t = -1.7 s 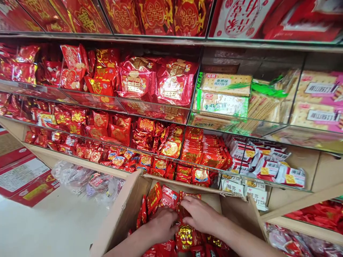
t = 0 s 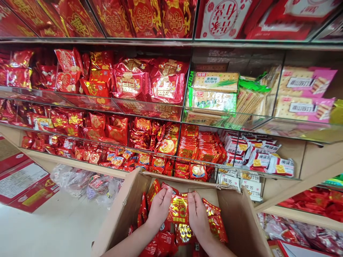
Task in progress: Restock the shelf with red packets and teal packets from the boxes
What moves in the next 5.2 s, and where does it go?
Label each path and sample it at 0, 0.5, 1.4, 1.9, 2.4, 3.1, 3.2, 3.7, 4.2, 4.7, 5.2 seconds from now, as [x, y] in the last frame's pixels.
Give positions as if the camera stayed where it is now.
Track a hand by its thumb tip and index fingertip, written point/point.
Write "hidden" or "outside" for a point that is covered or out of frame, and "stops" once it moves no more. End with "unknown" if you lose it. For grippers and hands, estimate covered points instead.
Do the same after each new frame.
red and gold snack packet: [179, 208] [181, 208] [205, 155] hidden hidden [190, 132] [190, 132] [190, 132] [190, 132] hidden hidden
red and gold snack packet: [181, 193] [181, 193] [181, 193] [181, 193] [181, 193] [184, 204] [184, 204] [179, 204] [175, 198] [201, 136] [190, 134]
left hand: [173, 190]/[172, 202] [172, 187]/[169, 202] [167, 186]/[171, 197] [174, 192]/[173, 205] [179, 209]/[177, 218] [177, 212]/[180, 214] [176, 203]/[180, 202] [170, 186]/[174, 193] [166, 186]/[165, 196] [171, 192]/[175, 199] [175, 198]/[174, 208]
right hand: [190, 195]/[187, 203] [193, 195]/[191, 204] [208, 156]/[210, 151] unknown

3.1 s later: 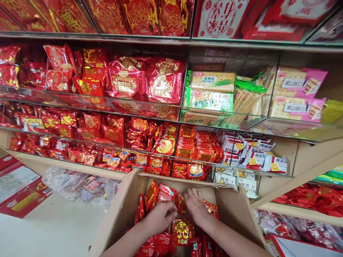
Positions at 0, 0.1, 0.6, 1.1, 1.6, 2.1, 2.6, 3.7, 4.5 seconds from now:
red and gold snack packet: [183, 204] [182, 205] [178, 205] [174, 199] [200, 136] [188, 135] stops
red and gold snack packet: [182, 231] [182, 231] [182, 231] [182, 231] [182, 231] [182, 231] [182, 230] [185, 188] [196, 159]
left hand: [176, 213]/[178, 215] [175, 204]/[178, 202] [169, 187]/[173, 194] [164, 187]/[164, 197] [170, 193]/[173, 200] [174, 199]/[173, 209] unknown
right hand: [185, 211]/[183, 197] [187, 211]/[185, 202] [186, 190]/[186, 195] [180, 198]/[181, 199] [202, 137]/[206, 136] [191, 135]/[194, 132] [186, 225]/[181, 219] [194, 178]/[191, 185] [200, 159]/[201, 159]

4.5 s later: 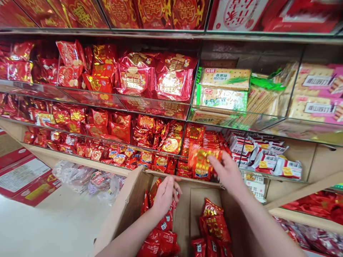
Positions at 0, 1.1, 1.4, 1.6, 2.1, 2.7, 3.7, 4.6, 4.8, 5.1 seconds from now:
red and gold snack packet: [204, 158] [195, 135] stops
red and gold snack packet: [217, 226] [217, 226] [210, 225] [206, 224] [200, 223] [198, 198] [194, 196] [192, 195] [195, 201] [189, 205]
red and gold snack packet: [212, 210] [212, 210] [212, 210] [212, 210] [208, 212] [203, 215] [209, 221] stops
left hand: [173, 178]/[180, 182] [186, 225]/[190, 222] [186, 227]/[189, 221] [187, 226]/[189, 220] [190, 224]/[191, 213] [197, 199]/[195, 190] [184, 184]/[185, 187] [181, 185]/[183, 192] [184, 189]/[185, 185] [189, 193]/[188, 196]
right hand: [207, 158]/[208, 159] [201, 139]/[205, 132] [197, 213]/[194, 210] [203, 215]/[196, 213] [199, 218]/[199, 222] [201, 186]/[205, 195] [202, 191]/[200, 188] [201, 193]/[199, 193] [198, 202]/[195, 195] [191, 212]/[191, 197]

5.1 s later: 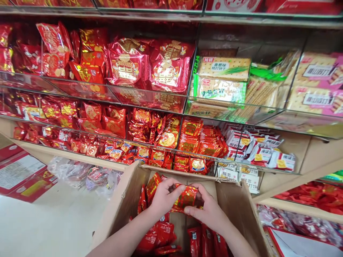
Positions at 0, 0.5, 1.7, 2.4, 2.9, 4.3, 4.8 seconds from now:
red and gold snack packet: [185, 198] [205, 138] [191, 128] stops
red and gold snack packet: [203, 214] [203, 214] [203, 214] [203, 214] [203, 212] [185, 211] [206, 155]
left hand: [184, 187]/[183, 190] [180, 183]/[180, 188] [188, 201]/[189, 205] [186, 220]/[191, 218] [184, 219]/[189, 216] [188, 197]/[188, 198] [179, 184]/[179, 183]
right hand: [187, 204]/[187, 191] [207, 142]/[208, 134] [194, 133]/[198, 124] [198, 198]/[192, 195] [208, 210]/[203, 199] [191, 187]/[192, 195] [209, 162]/[208, 155]

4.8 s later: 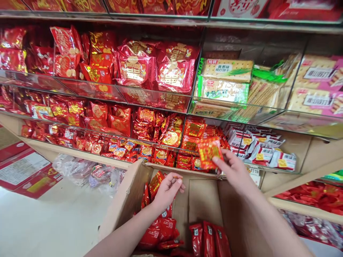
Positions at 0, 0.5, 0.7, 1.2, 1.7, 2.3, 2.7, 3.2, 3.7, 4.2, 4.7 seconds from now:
red and gold snack packet: [210, 153] [195, 129] [194, 129] [195, 129] [195, 129] [195, 129] [195, 129] [195, 129] [195, 129] [195, 129] hidden
red and gold snack packet: [196, 238] [196, 238] [196, 238] [196, 238] [196, 235] [193, 196] [196, 192] [196, 184] [192, 184] [192, 183] [206, 130]
left hand: [182, 181]/[182, 180] [189, 195]/[188, 194] [188, 199]/[190, 198] [184, 221]/[188, 213] [185, 219]/[189, 210] [190, 189]/[188, 194] [192, 192]/[191, 182] [180, 176]/[190, 183] [186, 186]/[183, 171] [184, 183]/[180, 167] [182, 183]/[180, 171]
right hand: [212, 160]/[210, 154] [199, 129]/[199, 123] [198, 129]/[200, 127] [197, 195]/[195, 194] [203, 233]/[201, 229] [194, 178]/[197, 186] [202, 174]/[203, 184] [206, 184]/[203, 184] [201, 185]/[202, 172] [196, 186]/[197, 175] [207, 132]/[213, 126]

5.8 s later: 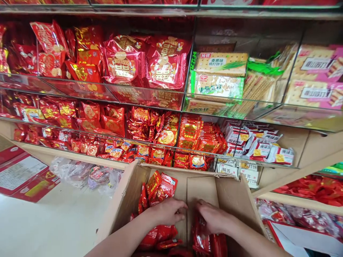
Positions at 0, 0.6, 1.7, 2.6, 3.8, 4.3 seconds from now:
red and gold snack packet: [202, 230] [189, 198] [198, 188] [193, 186] hidden hidden
left hand: [184, 217]/[190, 210] [190, 204]/[190, 195] [185, 191]/[191, 184] [184, 186]/[183, 175] [140, 167]/[138, 159] [140, 167]/[137, 158]
right hand: [205, 232]/[195, 217] [193, 186]/[194, 193] [206, 178]/[198, 188] [199, 190]/[195, 186] [208, 110]/[207, 107] unknown

